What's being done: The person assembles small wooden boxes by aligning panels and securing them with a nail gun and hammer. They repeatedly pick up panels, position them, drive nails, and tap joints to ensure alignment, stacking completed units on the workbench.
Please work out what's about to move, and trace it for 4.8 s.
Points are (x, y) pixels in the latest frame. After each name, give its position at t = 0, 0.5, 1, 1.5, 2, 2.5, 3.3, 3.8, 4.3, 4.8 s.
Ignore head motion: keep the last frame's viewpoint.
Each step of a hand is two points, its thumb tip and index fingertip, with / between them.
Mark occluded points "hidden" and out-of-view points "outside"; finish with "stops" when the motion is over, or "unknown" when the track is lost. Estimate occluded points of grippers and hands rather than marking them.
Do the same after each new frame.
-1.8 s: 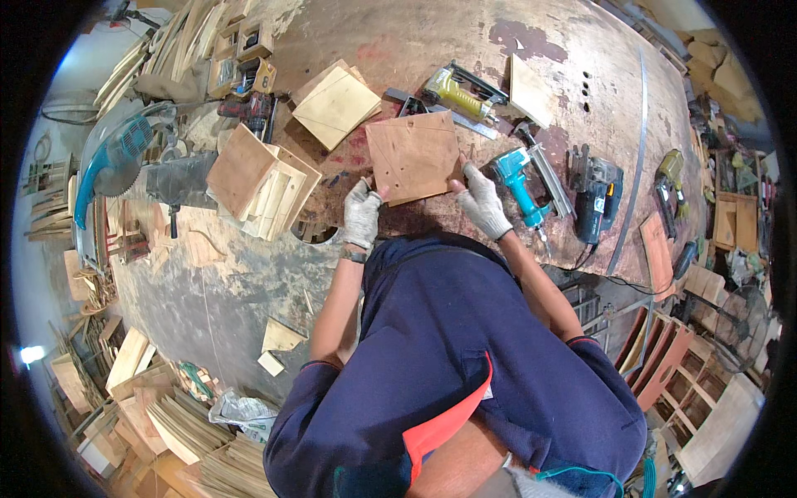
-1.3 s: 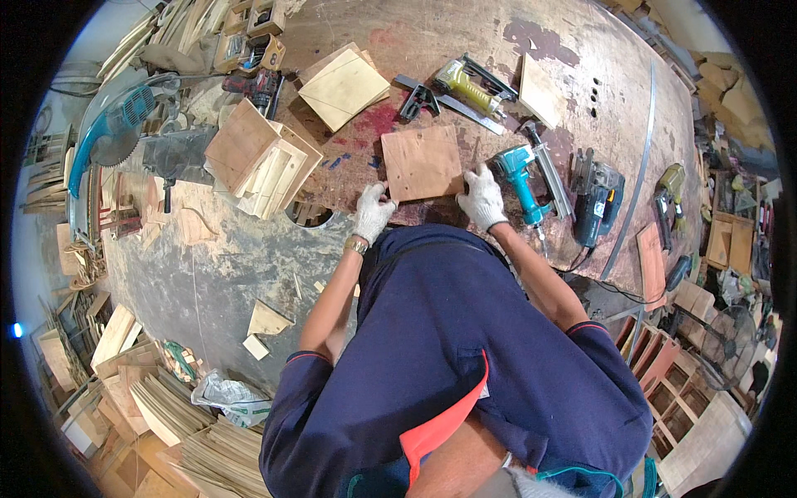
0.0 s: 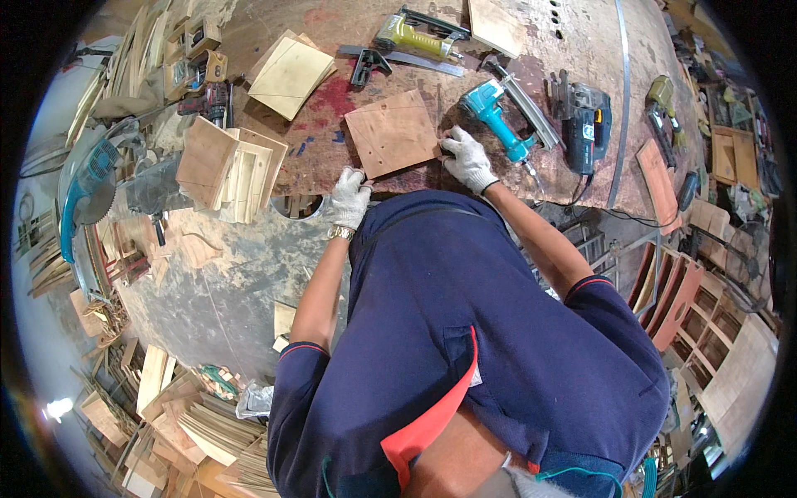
reddish-brown square plywood panel: (392, 134) (395, 128) (396, 128) (395, 129) (396, 128) (399, 130) (399, 128) (397, 130) (377, 129) (343, 142)
teal nail gun: (501, 117) (501, 117) (501, 117) (501, 117) (501, 117) (497, 107) (451, 129) (433, 119) (464, 126) (466, 133)
claw hammer: (509, 86) (509, 86) (509, 86) (509, 86) (509, 86) (509, 86) (509, 86) (509, 86) (509, 86) (489, 68)
left hand: (369, 182)/(363, 177) (367, 152)/(355, 149) (376, 156)/(359, 147) (373, 155)/(358, 142) (378, 154)/(358, 140) (384, 157)/(361, 149) (384, 155)/(361, 148) (383, 155)/(363, 151) (367, 149)/(344, 149) (350, 160)/(344, 161)
right hand: (439, 154)/(439, 143) (432, 127)/(438, 120) (433, 125)/(439, 122) (433, 126)/(439, 123) (437, 127)/(444, 124) (486, 129)/(505, 88) (451, 134)/(456, 111) (439, 125)/(446, 99) (482, 127)/(488, 105) (497, 89)/(500, 84)

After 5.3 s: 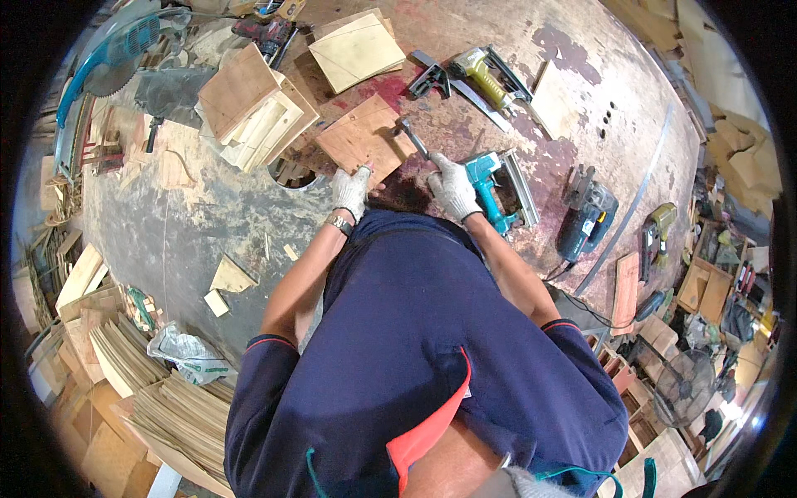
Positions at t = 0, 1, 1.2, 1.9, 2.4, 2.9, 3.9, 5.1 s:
reddish-brown square plywood panel: (366, 141) (368, 140) (371, 140) (362, 121) (368, 140) (368, 141) (370, 140) (346, 142)
claw hammer: (422, 148) (392, 143) (393, 151) (452, 119) (415, 178) (412, 141) (384, 118) (425, 122)
left hand: (371, 160)/(369, 162) (370, 163)/(366, 167) (372, 163)/(369, 167) (362, 150)/(337, 148) (370, 183)/(352, 155) (369, 179)/(350, 152) (364, 183)/(351, 156) (336, 175)/(328, 151)
right hand: (433, 166)/(431, 158) (410, 165)/(404, 150) (410, 169)/(405, 152) (451, 144)/(453, 134) (436, 187)/(425, 168) (439, 147)/(427, 135) (404, 133)/(400, 125) (378, 155)/(380, 166)

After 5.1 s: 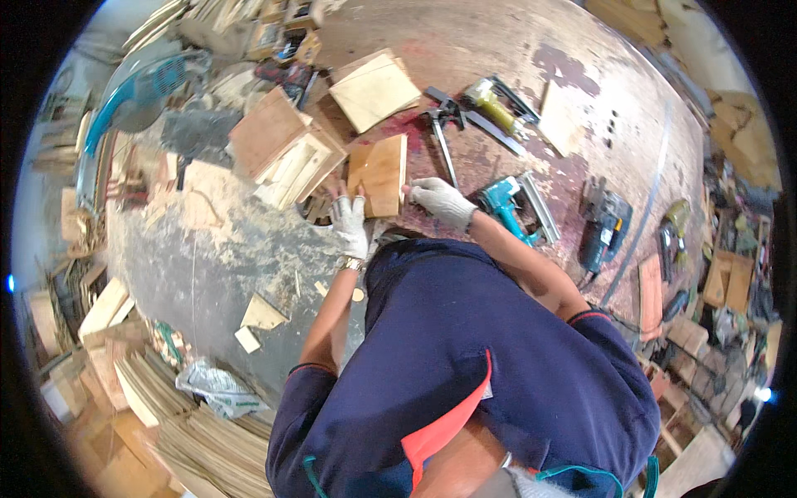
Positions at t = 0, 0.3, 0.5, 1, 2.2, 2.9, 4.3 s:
reddish-brown square plywood panel: (376, 177) (309, 138) (250, 113) (268, 130) stops
left hand: (366, 209)/(358, 186) (290, 159)/(276, 162) (225, 139)/(227, 142) (270, 155)/(250, 158) (339, 180)/(316, 157) (317, 167)/(289, 152) (320, 159)/(285, 148)
right hand: (406, 188)/(408, 198) (434, 177)/(433, 188) (449, 177)/(447, 188) (493, 194)/(487, 199) (491, 201)/(487, 210) (487, 202)/(484, 201) (545, 146)/(560, 134)

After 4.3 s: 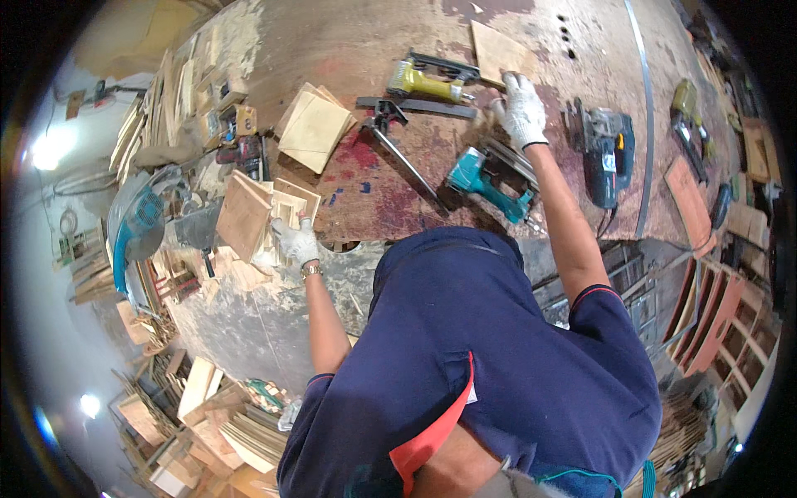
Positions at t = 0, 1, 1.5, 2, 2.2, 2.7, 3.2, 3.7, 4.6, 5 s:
teal nail gun: (491, 182) (491, 174) (507, 149) (500, 148) stops
pale square plywood panel with pencil lines: (314, 131) (312, 120) (316, 117) (351, 216) (399, 203) (417, 190) stops
left hand: (303, 209)/(271, 213) (331, 149)/(304, 148) (316, 141)/(309, 143) (351, 253)/(351, 251) (389, 244)/(387, 239) (331, 226)/(307, 224) (312, 222)/(285, 218) (285, 228)/(261, 227) (288, 222)/(263, 223) (293, 212)/(269, 215)
right hand: (497, 94)/(506, 73) (496, 204)/(510, 170) (506, 168)/(519, 145) (495, 171)/(502, 151) (495, 172)/(501, 153) stops

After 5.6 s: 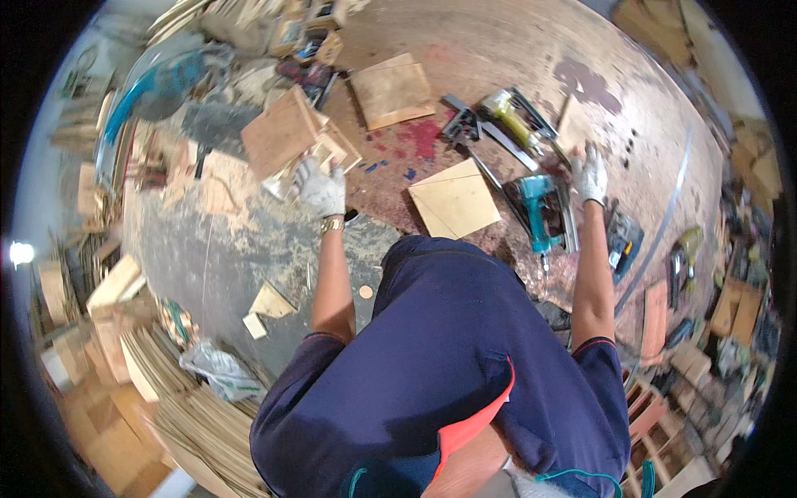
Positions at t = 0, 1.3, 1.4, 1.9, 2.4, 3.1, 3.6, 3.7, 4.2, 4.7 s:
pale square plywood panel with pencil lines: (453, 200) (453, 200) (453, 200) (453, 200) (453, 202) (438, 208) stops
left hand: (336, 156)/(309, 149) (333, 159)/(309, 152) (334, 157)/(309, 151) (333, 157)/(308, 150) (418, 216)/(413, 221) (412, 245)/(406, 228) (411, 247)/(402, 240) (412, 248)/(403, 241) (409, 249)/(399, 247) (408, 249)/(399, 249)
right hand: (576, 154)/(586, 150) (565, 159)/(573, 160) (564, 157)/(573, 159) (562, 157)/(572, 157) (492, 218)/(500, 203) (477, 239)/(482, 224) stops

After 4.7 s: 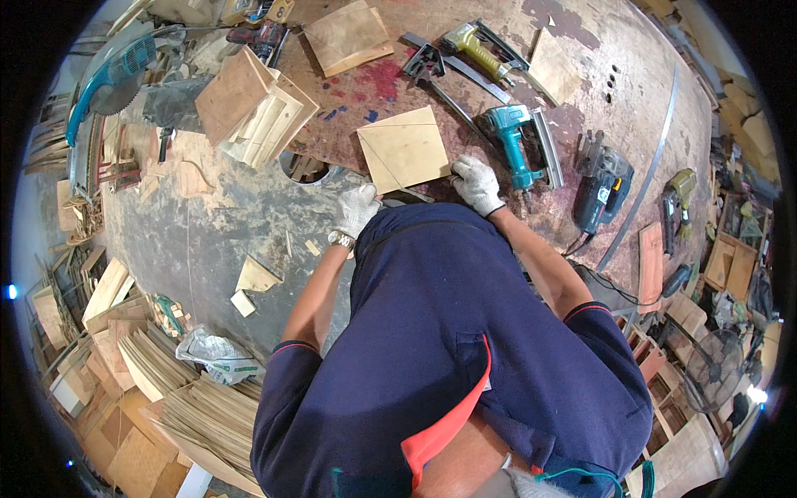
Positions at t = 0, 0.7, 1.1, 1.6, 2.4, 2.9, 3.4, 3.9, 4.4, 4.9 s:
teal nail gun: (517, 144) (523, 139) (486, 157) (456, 157) (530, 126) (524, 137) stops
claw hammer: (455, 107) (455, 107) (455, 107) (455, 107) (455, 107) (450, 106) (420, 126) (398, 124) (380, 140) (399, 111)
pale square plywood panel with pencil lines: (403, 149) (408, 148) (413, 148) (413, 148) (414, 139) (363, 133) (363, 133) (363, 136) (365, 133) (355, 125)
left hand: (380, 197)/(370, 198) (397, 181)/(389, 190) (403, 183)/(385, 190) (402, 182)/(387, 189) (402, 159)/(403, 170) (365, 154)/(370, 162) (365, 157)/(370, 167) (367, 158)/(369, 166) (365, 156)/(371, 167) (355, 147)/(343, 160)
right hand: (452, 179)/(454, 171) (502, 151)/(522, 131) (483, 164)/(492, 146) (455, 165)/(463, 145) (521, 137)/(539, 105) (468, 137)/(473, 114) (438, 150)/(441, 149) (416, 147)/(418, 139) (411, 151)/(414, 146) (417, 130)/(425, 133)

